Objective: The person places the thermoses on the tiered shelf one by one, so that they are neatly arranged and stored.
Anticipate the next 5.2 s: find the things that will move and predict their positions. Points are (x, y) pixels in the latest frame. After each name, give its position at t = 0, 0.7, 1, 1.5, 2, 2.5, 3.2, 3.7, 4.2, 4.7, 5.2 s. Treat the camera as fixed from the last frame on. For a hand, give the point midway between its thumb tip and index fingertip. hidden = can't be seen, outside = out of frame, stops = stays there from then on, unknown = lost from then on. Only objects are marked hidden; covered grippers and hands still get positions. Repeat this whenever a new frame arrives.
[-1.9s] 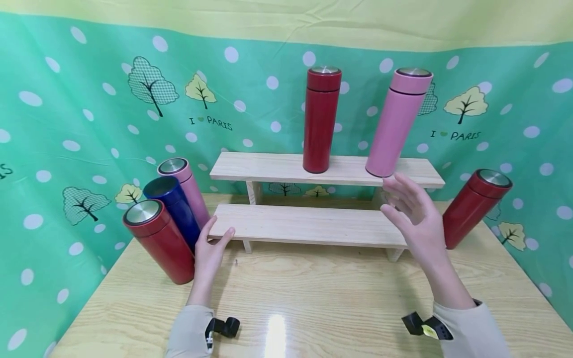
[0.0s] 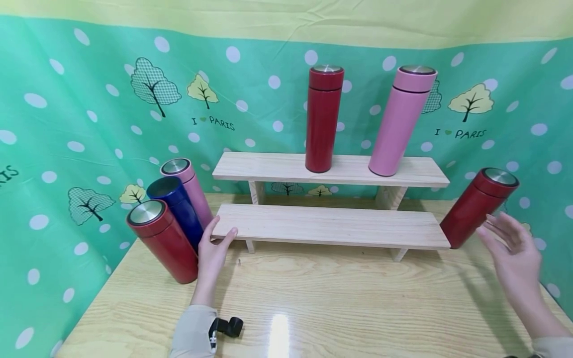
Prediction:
red thermos: (476, 206) (476, 206) (476, 206) (476, 206) (476, 206) (477, 205) (487, 199) (513, 183) (497, 186) (478, 190) (456, 195)
right hand: (491, 223) (493, 215) (486, 211) (478, 208) (473, 210) (473, 210) (480, 205) (506, 192) unknown

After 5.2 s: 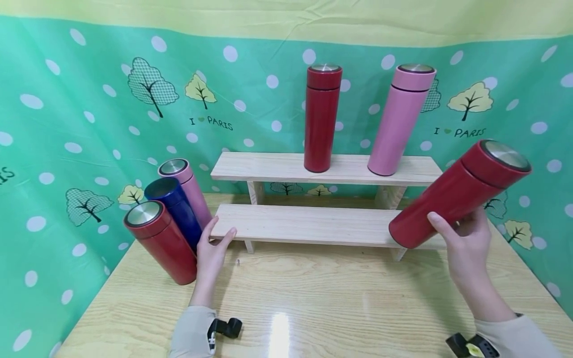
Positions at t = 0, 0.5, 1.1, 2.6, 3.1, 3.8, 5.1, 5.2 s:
red thermos: (455, 195) (417, 195) (381, 188) (309, 151) (284, 130) (277, 119) (265, 117) (265, 118)
right hand: (445, 203) (408, 203) (371, 195) (301, 158) (279, 138) (271, 122) (264, 122) (267, 124)

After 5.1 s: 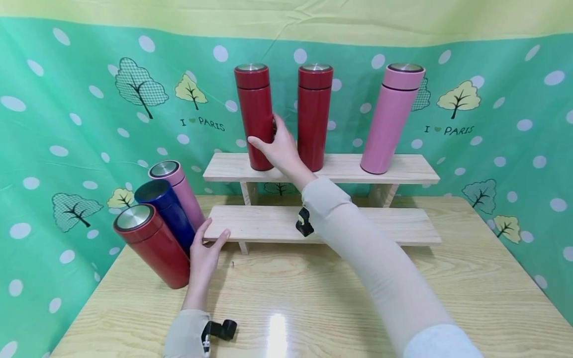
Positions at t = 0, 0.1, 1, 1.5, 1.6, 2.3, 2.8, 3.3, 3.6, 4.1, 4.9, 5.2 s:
right hand: (256, 122) (259, 124) (294, 169) (329, 201) (335, 204) (377, 213) (403, 211) (421, 210) (435, 210) (436, 217) (427, 225) (426, 224)

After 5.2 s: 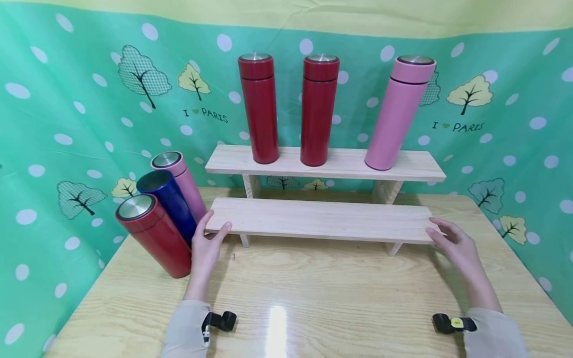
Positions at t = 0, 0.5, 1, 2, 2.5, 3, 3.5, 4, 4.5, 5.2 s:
red thermos: (157, 237) (157, 237) (157, 237) (157, 237) (157, 237) (157, 237) (157, 235) (157, 236) (156, 238) (168, 230)
left hand: (215, 216) (215, 215) (215, 217) (195, 258) (149, 266) (142, 251) (155, 244) (158, 242) (156, 245) (173, 239)

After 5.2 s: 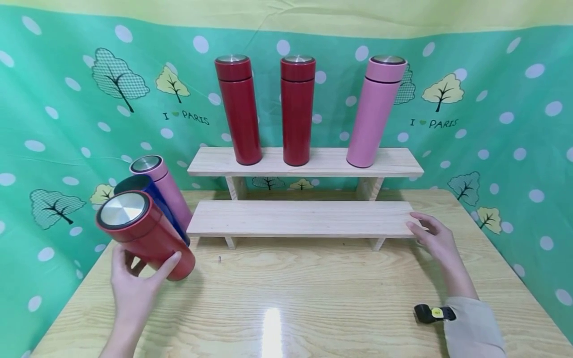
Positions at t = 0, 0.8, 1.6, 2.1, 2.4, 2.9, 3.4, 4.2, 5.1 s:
red thermos: (147, 235) (205, 218) (259, 200) (289, 193) (308, 190) (329, 190) (339, 185) (368, 178) (375, 177)
left hand: (153, 244) (208, 228) (259, 209) (288, 201) (305, 198) (324, 198) (335, 191) (361, 186) (371, 183)

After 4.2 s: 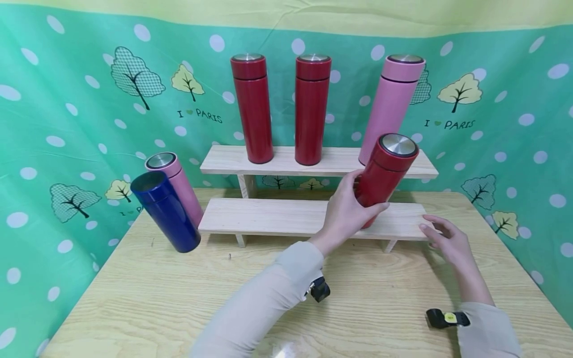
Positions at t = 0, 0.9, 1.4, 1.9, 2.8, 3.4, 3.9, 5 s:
left hand: (374, 186) (384, 183) (383, 183) (387, 184) (371, 190) (332, 210) (289, 218) (197, 233)

